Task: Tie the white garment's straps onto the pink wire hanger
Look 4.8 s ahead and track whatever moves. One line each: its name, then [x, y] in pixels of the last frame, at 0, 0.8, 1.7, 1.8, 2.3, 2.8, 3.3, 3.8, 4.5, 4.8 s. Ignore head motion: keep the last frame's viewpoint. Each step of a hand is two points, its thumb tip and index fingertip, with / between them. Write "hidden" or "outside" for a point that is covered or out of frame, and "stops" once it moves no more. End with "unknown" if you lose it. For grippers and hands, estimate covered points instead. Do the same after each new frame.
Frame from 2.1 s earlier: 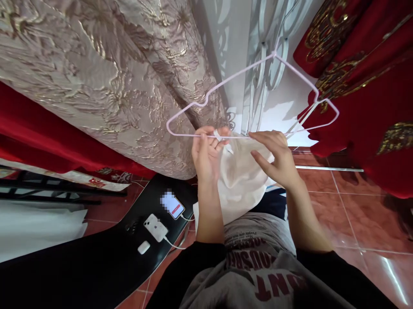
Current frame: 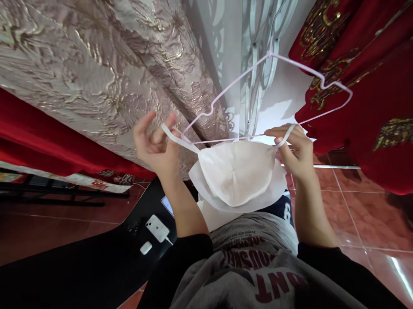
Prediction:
pink wire hanger: [266, 101] [265, 99] [256, 100] [259, 101] [260, 98] [263, 99] [252, 100] [254, 100] [265, 98] [272, 99]
white strappy garment: [237, 179] [244, 176] [245, 176] [247, 175] [244, 177] [234, 174] [242, 174] [245, 172] [248, 172] [238, 177]
left hand: [178, 127]/[151, 119] [196, 134]/[206, 143] [186, 121]/[194, 136] [189, 124]/[198, 137] [201, 142]/[195, 141] [163, 131]/[143, 119] [195, 133]/[201, 138] [193, 132]/[200, 139] [210, 136]/[213, 140] [184, 140]/[162, 130]
right hand: [276, 138]/[263, 138] [268, 144]/[262, 141] [340, 99]/[330, 92] [337, 97]/[330, 90] [253, 143]/[247, 133] [255, 146]/[248, 135] [302, 132]/[312, 115] [321, 94]/[330, 81] [275, 137]/[271, 131] [285, 136]/[277, 134]

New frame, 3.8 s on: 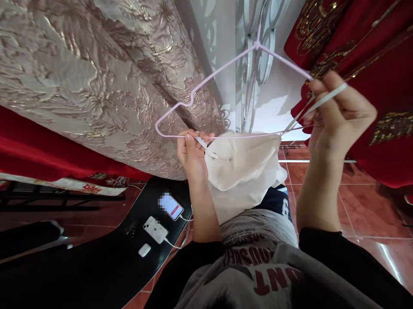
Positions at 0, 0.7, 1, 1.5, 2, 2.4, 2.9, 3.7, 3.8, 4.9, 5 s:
pink wire hanger: [250, 96] [262, 93] [269, 95] [263, 96] [268, 95] [251, 97] [259, 97] [261, 95] [261, 94] [244, 98] [245, 96]
white strappy garment: [243, 172] [246, 171] [236, 177] [240, 177] [245, 174] [257, 173] [245, 175] [242, 177] [242, 179] [241, 175] [245, 171]
left hand: [188, 131]/[195, 138] [205, 135]/[209, 139] [179, 140]/[154, 129] [192, 100]/[186, 90] [194, 129]/[200, 131] [173, 121]/[181, 131] [186, 125]/[191, 134] [206, 143]/[205, 135] [188, 134]/[194, 123] [190, 131]/[199, 141] [191, 130]/[200, 141]
right hand: [320, 89]/[328, 75] [273, 135]/[268, 128] [283, 133]/[275, 131] [280, 134]/[269, 133] [280, 135]/[270, 131] [393, 106]/[389, 99] [366, 86]/[361, 93] [258, 140]/[252, 136] [258, 141]/[252, 137] [301, 108]/[297, 100] [335, 94]/[350, 73]

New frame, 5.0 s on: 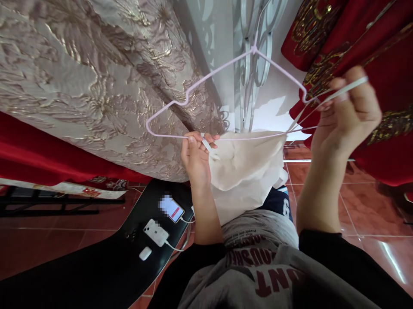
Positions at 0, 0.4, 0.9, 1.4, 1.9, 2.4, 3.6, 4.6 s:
pink wire hanger: [244, 98] [260, 98] [253, 101] [254, 98] [257, 98] [252, 99] [257, 98] [257, 99]
white strappy garment: [245, 172] [253, 176] [235, 176] [231, 174] [239, 177] [242, 176] [252, 172] [248, 177]
left hand: [191, 133]/[200, 143] [202, 135]/[208, 143] [169, 147]/[149, 142] [152, 131]/[105, 111] [187, 119]/[200, 104] [179, 125]/[174, 123] [203, 133]/[207, 142] [163, 144]/[186, 128]
right hand: [331, 95]/[346, 75] [317, 133]/[315, 126] [274, 134]/[262, 133] [268, 140]/[268, 124] [266, 144]/[268, 130] [258, 145]/[256, 141] [305, 118]/[303, 114] [252, 145]/[245, 143]

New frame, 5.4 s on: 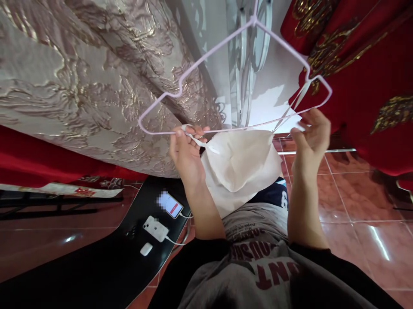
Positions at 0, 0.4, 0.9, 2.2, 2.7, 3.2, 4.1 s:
pink wire hanger: [242, 84] [244, 86] [254, 85] [255, 84] [259, 86] [259, 83] [255, 84]
white strappy garment: [240, 170] [240, 171] [249, 165] [231, 171] [242, 175] [245, 170] [256, 164]
left hand: [178, 127]/[192, 136] [178, 127]/[191, 137] [184, 126]/[194, 138] [160, 144]/[162, 140] [189, 111]/[195, 106] [179, 125]/[185, 125] [176, 124]/[184, 129]
right hand: [291, 131]/[309, 111] [278, 128]/[278, 132] [369, 68]/[411, 30] [265, 134]/[254, 127] [267, 136]/[257, 129] [264, 139]/[257, 130] [348, 73]/[360, 61]

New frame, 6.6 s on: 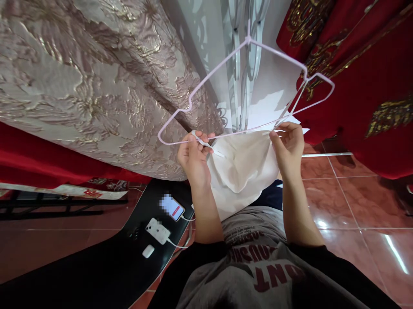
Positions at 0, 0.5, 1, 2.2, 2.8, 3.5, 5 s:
pink wire hanger: [248, 93] [250, 92] [260, 90] [259, 91] [257, 91] [259, 91] [252, 92]
white strappy garment: [243, 170] [244, 171] [252, 166] [230, 176] [235, 176] [241, 173] [237, 174]
left hand: [191, 131]/[199, 137] [190, 130]/[198, 135] [196, 129]/[202, 136] [184, 137]/[186, 132] [191, 110]/[194, 132] [184, 132]/[200, 136] [202, 135]/[208, 140]
right hand: [271, 133]/[280, 129] [283, 130]/[284, 141] [340, 73]/[348, 33] [253, 136]/[251, 135] [250, 139]/[247, 136] [251, 143]/[246, 137] [245, 140]/[240, 134]

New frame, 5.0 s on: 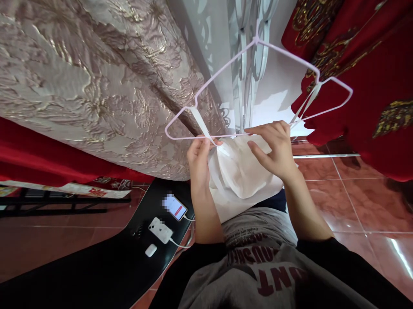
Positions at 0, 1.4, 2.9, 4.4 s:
pink wire hanger: [258, 93] [266, 91] [277, 89] [265, 92]
white strappy garment: [241, 175] [245, 172] [256, 171] [244, 175]
left hand: [207, 136]/[212, 140] [180, 134]/[184, 126] [185, 131]/[188, 128] [179, 122]/[189, 129]
right hand: [250, 141]/[245, 135] [321, 96]/[314, 87] [310, 125]/[296, 102] [260, 142]/[253, 135]

